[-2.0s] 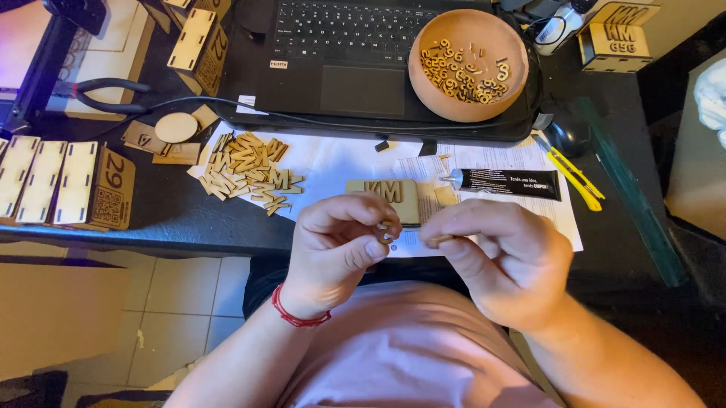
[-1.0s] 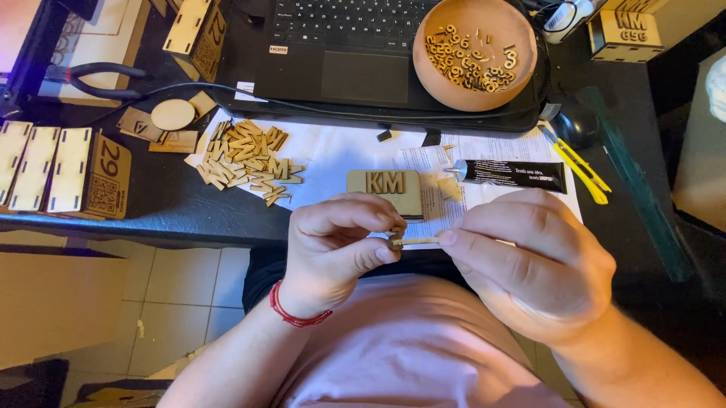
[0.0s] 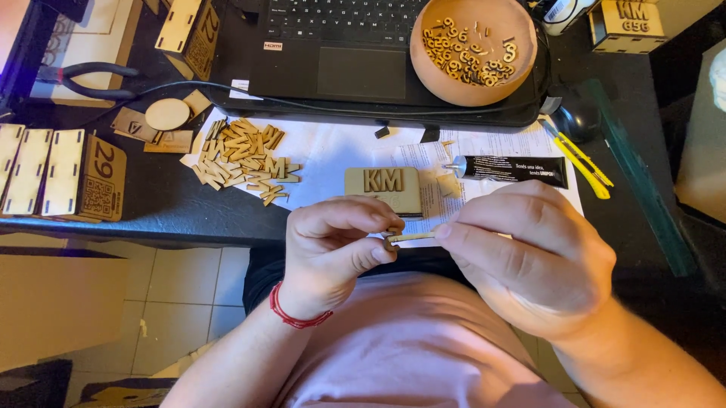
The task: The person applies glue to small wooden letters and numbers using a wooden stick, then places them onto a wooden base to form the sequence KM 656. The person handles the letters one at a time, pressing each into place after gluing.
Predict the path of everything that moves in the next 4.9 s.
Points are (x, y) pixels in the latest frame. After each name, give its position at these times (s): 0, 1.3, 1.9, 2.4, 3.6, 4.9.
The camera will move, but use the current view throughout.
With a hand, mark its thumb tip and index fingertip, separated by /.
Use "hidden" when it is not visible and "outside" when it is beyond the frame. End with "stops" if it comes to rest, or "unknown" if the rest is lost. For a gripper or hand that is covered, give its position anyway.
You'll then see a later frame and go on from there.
thin wooden stick: (416, 236) (418, 235) (407, 229) (411, 237) (419, 245) (426, 267)
small wooden number 5: (390, 240) (390, 239) (386, 238) (386, 240) (386, 245) (379, 254)
left hand: (391, 256)/(381, 226) (389, 253)/(383, 224) (384, 255)/(377, 226) (384, 255)/(377, 227) (387, 260)/(374, 234) (380, 267)/(366, 243)
right hand: (446, 230)/(441, 231) (449, 230)/(443, 227) (434, 231)/(423, 218) (437, 243)/(428, 225) (438, 251)/(437, 237) (456, 274)/(446, 259)

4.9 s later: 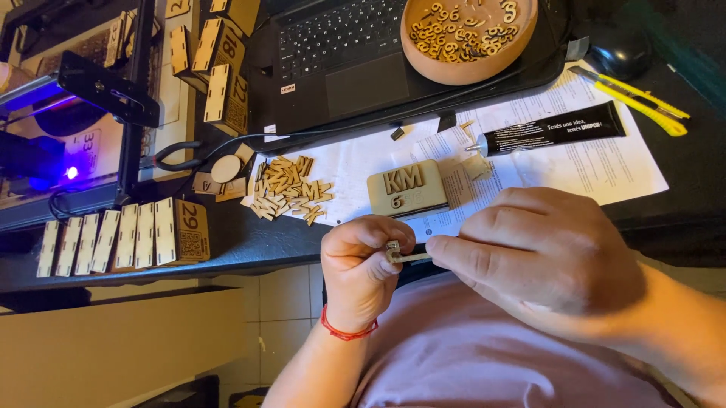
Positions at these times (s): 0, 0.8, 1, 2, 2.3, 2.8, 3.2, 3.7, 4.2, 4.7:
thin wooden stick: (415, 257) (456, 224) (473, 199) (473, 198) (471, 198) (425, 223) (415, 227) stops
small wooden number 5: (394, 252) (371, 253) (378, 224) (398, 209) (404, 205) (406, 205) (408, 205) (412, 202) stops
left hand: (395, 263)/(381, 243) (384, 258)/(364, 245) (388, 228)/(380, 220) (409, 198)/(418, 186) (409, 200)/(415, 181) (402, 201)/(409, 181) (396, 206)/(396, 180) (394, 201)/(402, 184) (392, 195)/(398, 178) (391, 195)/(401, 184)
right hand: (445, 259)/(433, 246) (480, 229)/(478, 208) (482, 201)/(485, 190) (490, 198)/(480, 192) (487, 200)/(480, 192) (440, 216)/(441, 215) (427, 219)/(428, 217) (424, 213)/(435, 217) (438, 216)/(442, 218) (431, 216)/(436, 216)

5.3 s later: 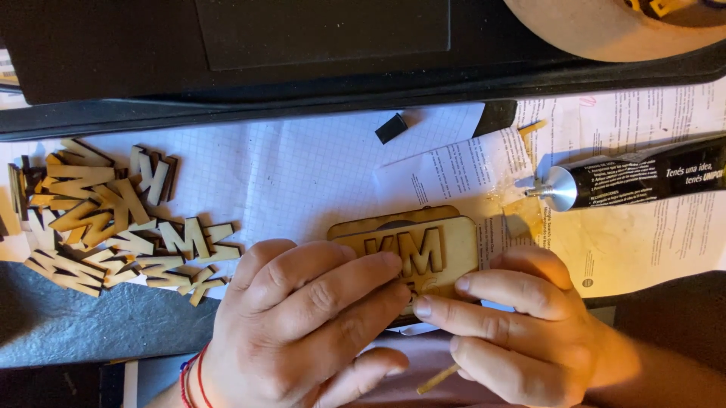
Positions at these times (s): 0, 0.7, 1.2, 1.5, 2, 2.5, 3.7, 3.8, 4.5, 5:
thin wooden stick: (438, 379) (435, 382) (549, 380) (569, 367) (612, 397) outside (563, 233) (555, 224) (543, 215) (531, 223)
left hand: (399, 368)/(406, 295) (397, 371)/(406, 309) (339, 356)/(334, 343) (305, 331)/(291, 319) (205, 392)/(255, 331) (254, 307)/(276, 289) (631, 200)/(610, 183) (607, 180)/(592, 167) (605, 178)/(595, 162) (608, 174)/(596, 174)
right hand: (461, 375)/(467, 349) (445, 389)/(469, 350) (559, 363)/(544, 334) (590, 373)/(561, 335) outside/(594, 373) outside/(718, 391) (562, 247)/(567, 265) (556, 238)/(567, 266) (551, 232)/(555, 253) (542, 241)/(554, 267)

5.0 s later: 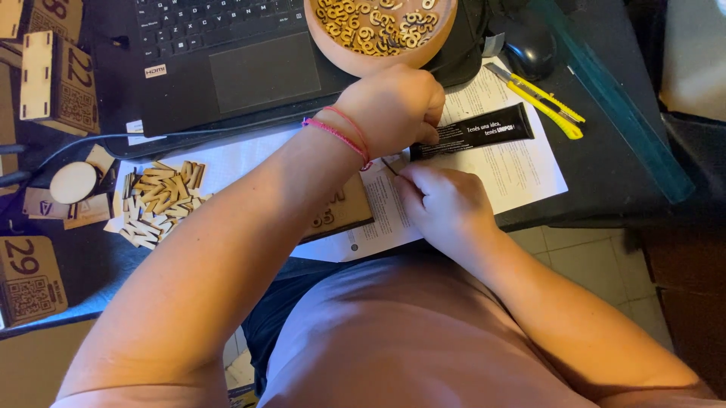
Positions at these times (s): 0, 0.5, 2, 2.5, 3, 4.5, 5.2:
thin wooden stick: (391, 169) (397, 173) (401, 158) (437, 134) (502, 121) (560, 131) (498, 175)
left hand: (432, 140)/(418, 137) (433, 140)/(412, 136) (402, 50)/(385, 68) (269, 31)/(277, 48) (356, 2)/(354, 15) outside/(376, 6) (322, 156)/(320, 143)
right hand: (402, 179)/(417, 196) (409, 183)/(426, 200) (415, 162)/(412, 163) (438, 134)/(440, 130) (488, 125)/(497, 121) (556, 137)/(574, 131) (491, 180)/(501, 172)

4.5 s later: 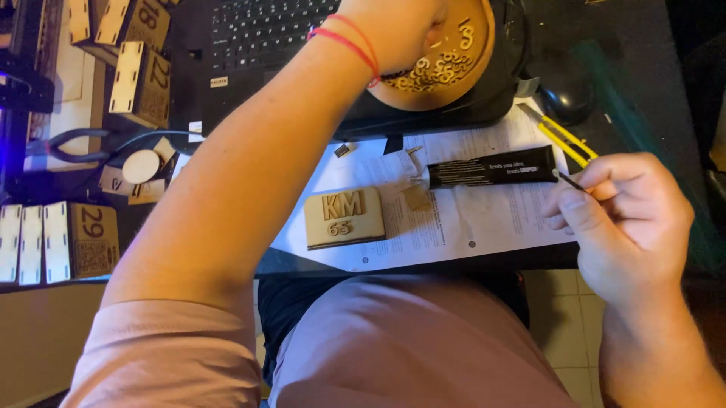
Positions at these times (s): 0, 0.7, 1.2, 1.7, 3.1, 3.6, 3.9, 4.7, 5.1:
thin wooden stick: (573, 184) (502, 217) (351, 263) (344, 294) (311, 295) (316, 296) (307, 297) (307, 303) (313, 308)
small wooden number 6: hidden (342, 169) (310, 261) (300, 278) (302, 291) (299, 298) (301, 298) (305, 301) (305, 303)
left hand: (415, 34)/(416, 44) (343, 178)/(341, 167) (305, 260)/(307, 259) (310, 291)/(295, 266) (306, 305)/(290, 282) (302, 312)/(288, 289) (303, 312)/(295, 287) (305, 315)/(299, 288) (307, 318)/(297, 293)
right hand: (568, 189)/(587, 185) (495, 222)/(506, 215) (347, 276)/(354, 264) (341, 304)/(348, 287) (330, 289)/(329, 290) (334, 291)/(332, 285) (329, 287)/(325, 285) (329, 297)/(324, 289) (334, 304)/(329, 297)

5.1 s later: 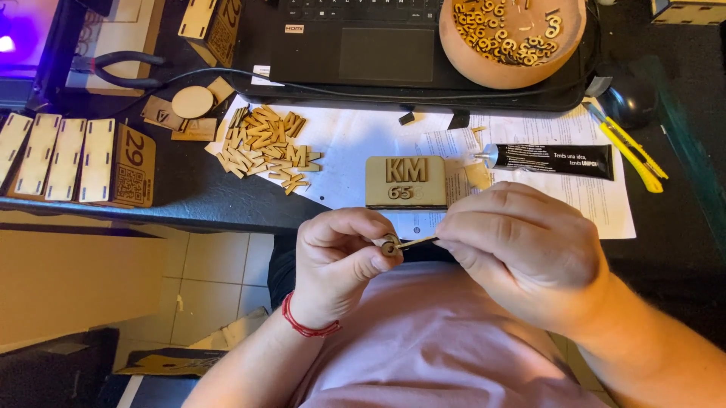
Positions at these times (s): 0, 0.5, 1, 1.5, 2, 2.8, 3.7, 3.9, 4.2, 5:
thin wooden stick: (420, 241) (417, 248) (415, 245) (410, 243) (415, 250) (420, 251) (478, 190) stops
small wooden number 6: (389, 246) (396, 249) (394, 249) (394, 247) (393, 247) (396, 253) (407, 194) (413, 192) (423, 191) (427, 188)
left hand: (391, 261)/(380, 236) (395, 263)/(387, 237) (393, 261)/(384, 237) (393, 260)/(385, 234) (393, 260)/(385, 234) (395, 267)/(384, 240) (402, 197)/(404, 184) (413, 197)/(416, 184) (421, 196)/(420, 187) (421, 188)/(424, 184)
right hand: (443, 239)/(440, 232) (440, 244)/(438, 236) (437, 245)/(437, 237) (433, 242)/(430, 232) (438, 245)/(434, 234) (443, 244)/(437, 236) (484, 195)/(489, 190) (477, 200)/(484, 191) (481, 199)/(488, 192) (483, 198)/(489, 192)

